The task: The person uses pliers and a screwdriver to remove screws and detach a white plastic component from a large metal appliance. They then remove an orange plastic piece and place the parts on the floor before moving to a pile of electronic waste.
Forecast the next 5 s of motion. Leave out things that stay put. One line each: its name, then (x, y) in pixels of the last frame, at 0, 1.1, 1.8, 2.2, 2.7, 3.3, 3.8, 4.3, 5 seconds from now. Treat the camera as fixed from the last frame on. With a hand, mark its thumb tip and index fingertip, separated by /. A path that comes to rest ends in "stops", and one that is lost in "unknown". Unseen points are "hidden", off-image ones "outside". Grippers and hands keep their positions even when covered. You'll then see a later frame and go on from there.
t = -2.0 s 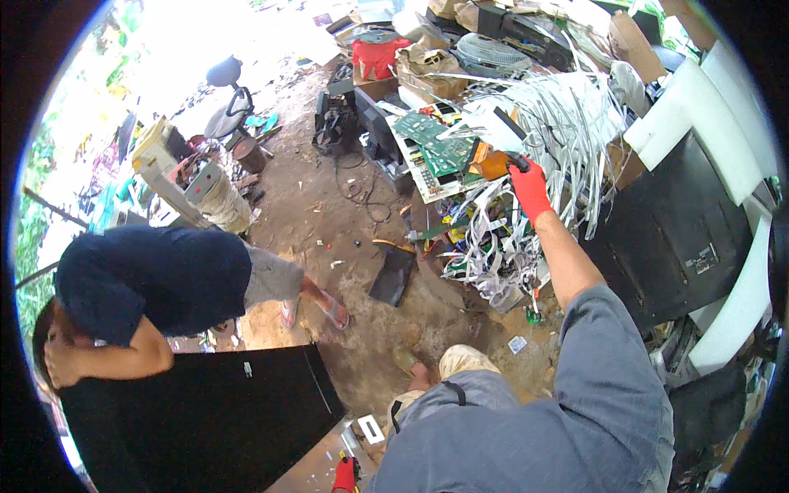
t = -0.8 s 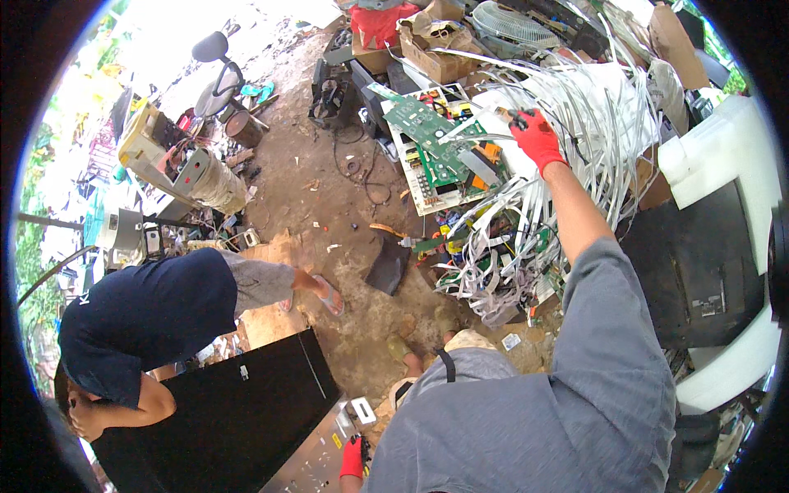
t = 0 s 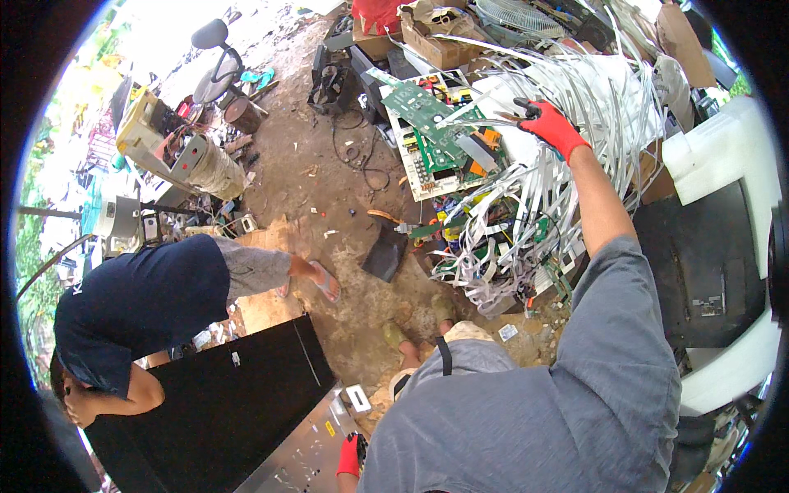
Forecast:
orange flex cable piece: (508, 116) (516, 118) (438, 107) (420, 116) stops
teal-handled screwdriver: (529, 111) (562, 154) hidden hidden (539, 322) (506, 347) (472, 326) (443, 252) (433, 243)
yellow and black hand tools: (361, 451) (341, 442) (363, 465) (367, 467) (341, 427) (341, 433) (353, 450) (355, 451) (360, 457)
left hand: (358, 433)/(363, 436) (342, 427)/(345, 432) (360, 443)/(364, 447) (363, 447)/(368, 452) (341, 420)/(345, 428) (340, 417)/(343, 421) (352, 438)/(355, 441) (354, 432)/(358, 437) (356, 440)/(362, 448)
right hand: (525, 126)/(522, 103) (557, 113)/(551, 107) (449, 94)/(457, 90) (474, 83)/(477, 68) (532, 295)/(524, 292) (496, 327)/(492, 325) (463, 311)/(460, 305) (437, 262)/(440, 250) (438, 252)/(440, 242)

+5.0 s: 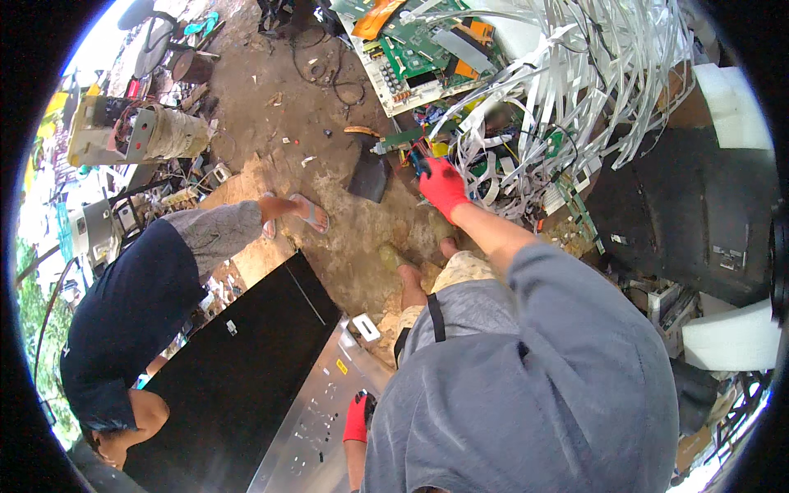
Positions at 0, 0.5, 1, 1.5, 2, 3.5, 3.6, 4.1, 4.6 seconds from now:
grey metal bracket with black edge: (464, 49) (464, 49) (466, 50) (480, 57) (398, 267) (532, 318) (530, 317) (534, 315) (533, 305)
yellow and black hand tools: (370, 408) (364, 398) (357, 395) (349, 392) (337, 369) (429, 178) (424, 174) (412, 158) (402, 143)
left hand: (363, 391)/(370, 398) (361, 382)/(366, 382) (364, 390)/(368, 392) (314, 376)/(326, 374) (286, 355)/(298, 353) (418, 166)/(431, 166) (419, 165)/(429, 166) (424, 167)/(422, 167) (407, 164)/(411, 156)
right hand: (427, 173)/(428, 161) (491, 129)/(492, 117) (489, 69)/(506, 64) (501, 102)/(490, 94) (447, 280)/(427, 260) (524, 335)/(523, 318) (522, 337)/(522, 321) (522, 336)/(524, 320) (525, 324)/(524, 309)

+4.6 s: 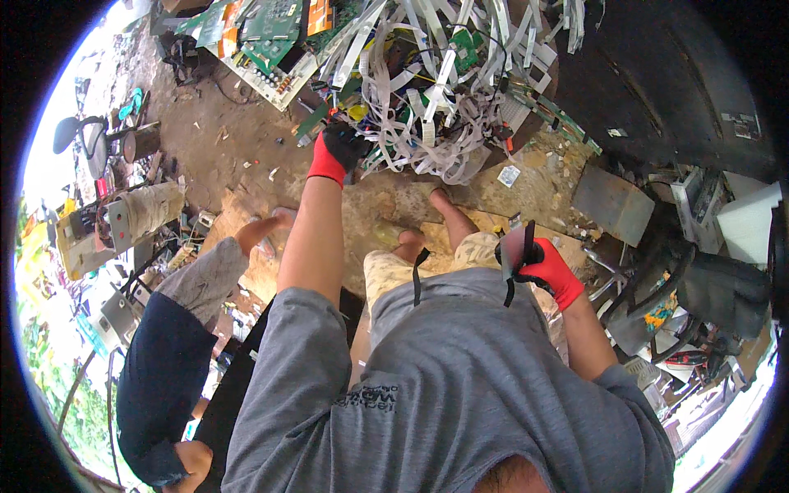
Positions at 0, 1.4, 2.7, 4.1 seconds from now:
grey metal bracket with black edge: (515, 249) (492, 126) (318, 158) (177, 105)
yellow and black hand tools: (346, 120) (371, 121) hidden hidden
left hand: (355, 137)/(359, 128) (347, 277)/(347, 270) (375, 354)/(379, 354) (228, 208)/(241, 211)
right hand: (519, 273)/(514, 256) (493, 146)/(492, 148) (355, 170)/(352, 163) (175, 97)/(181, 96)

